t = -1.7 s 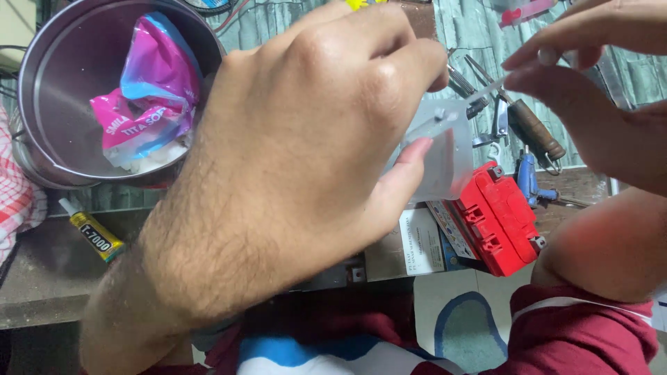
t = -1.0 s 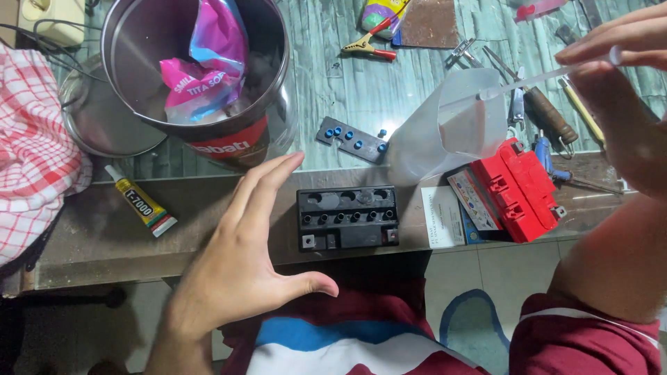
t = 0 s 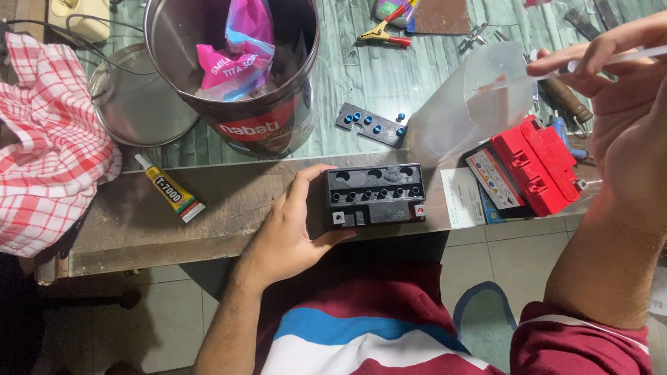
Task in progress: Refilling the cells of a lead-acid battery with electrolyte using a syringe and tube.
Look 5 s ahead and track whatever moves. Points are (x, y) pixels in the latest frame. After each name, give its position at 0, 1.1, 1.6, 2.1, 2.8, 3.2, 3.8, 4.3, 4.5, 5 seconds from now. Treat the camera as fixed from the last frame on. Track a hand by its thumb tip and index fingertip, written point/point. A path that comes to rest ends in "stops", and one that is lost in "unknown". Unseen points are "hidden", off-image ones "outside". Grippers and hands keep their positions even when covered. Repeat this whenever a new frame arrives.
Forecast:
clear plastic syringe: (571, 68) hidden (454, 191) (400, 186) (374, 190) (379, 191) (414, 187) (415, 186) (412, 188) (408, 188)

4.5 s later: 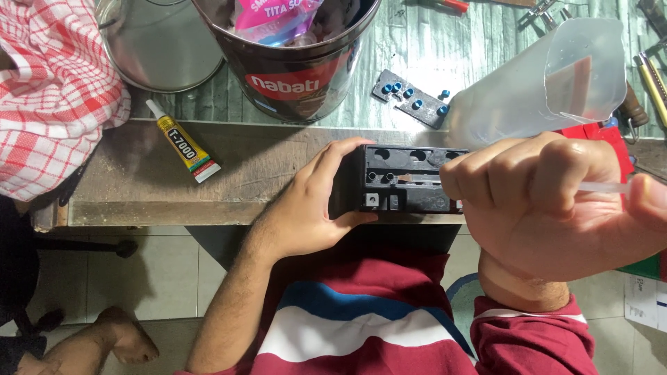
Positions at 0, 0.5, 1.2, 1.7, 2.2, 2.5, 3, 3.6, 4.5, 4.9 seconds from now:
clear plastic syringe: (500, 183) (485, 182) (509, 187) (501, 188) (540, 188) (532, 185) (511, 183) (543, 185) (536, 186) (534, 186)
right hand: (635, 183)/(560, 206) (575, 172)/(557, 209) (611, 195)/(569, 220) (572, 192)/(567, 201) outside/(623, 209) (632, 190)/(609, 192) (578, 176)/(619, 167) (623, 189)/(640, 181) (609, 184)/(636, 190) (636, 176)/(633, 204)

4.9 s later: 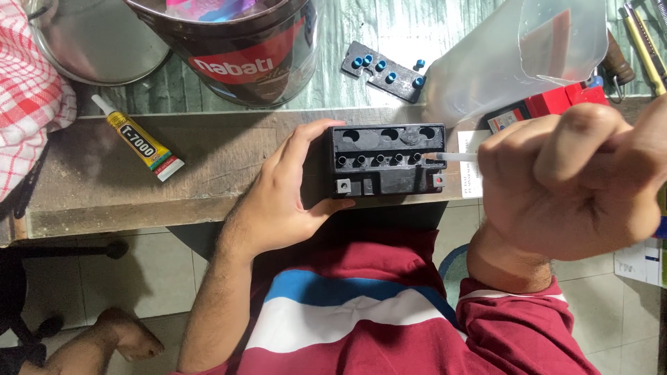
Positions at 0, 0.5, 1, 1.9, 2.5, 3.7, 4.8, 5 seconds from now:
clear plastic syringe: (511, 159) (564, 98) (625, 28) (552, 70) (537, 74) (543, 78) (550, 80) (552, 78)
left hand: (354, 200)/(338, 124) (350, 200)/(328, 113) (518, 120)/(556, 4) (541, 87)/(532, 72) (534, 96)/(535, 74) (532, 98)/(524, 76) (541, 104)/(553, 67) (563, 93)/(557, 66)

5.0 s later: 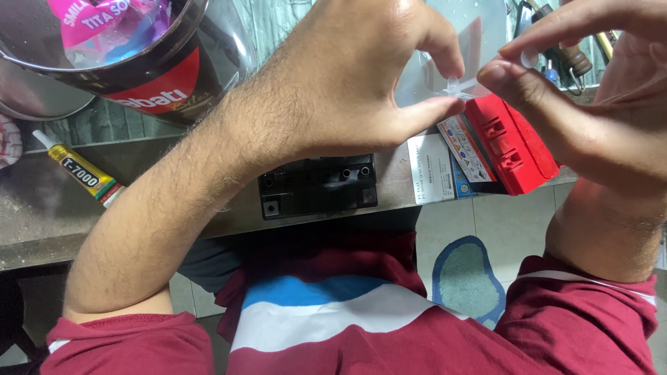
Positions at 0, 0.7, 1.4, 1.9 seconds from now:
left hand: (460, 105)/(451, 78) (457, 106)/(445, 76) (451, 107)/(449, 79) (435, 95)/(437, 76)
right hand: (488, 55)/(521, 52) (491, 36)/(520, 43) (515, 28)/(550, 43) (531, 31)/(564, 37)

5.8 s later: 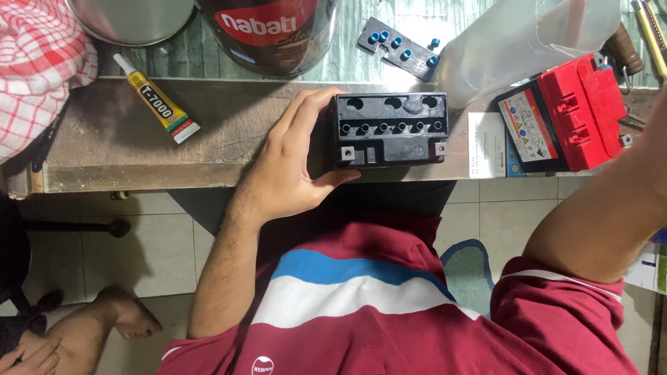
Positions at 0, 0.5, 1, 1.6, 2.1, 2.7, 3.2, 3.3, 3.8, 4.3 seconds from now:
clear plastic syringe: hidden (548, 124) (546, 106) (546, 108) (551, 102) (539, 107) (528, 105) (527, 106) (540, 102) (522, 101)

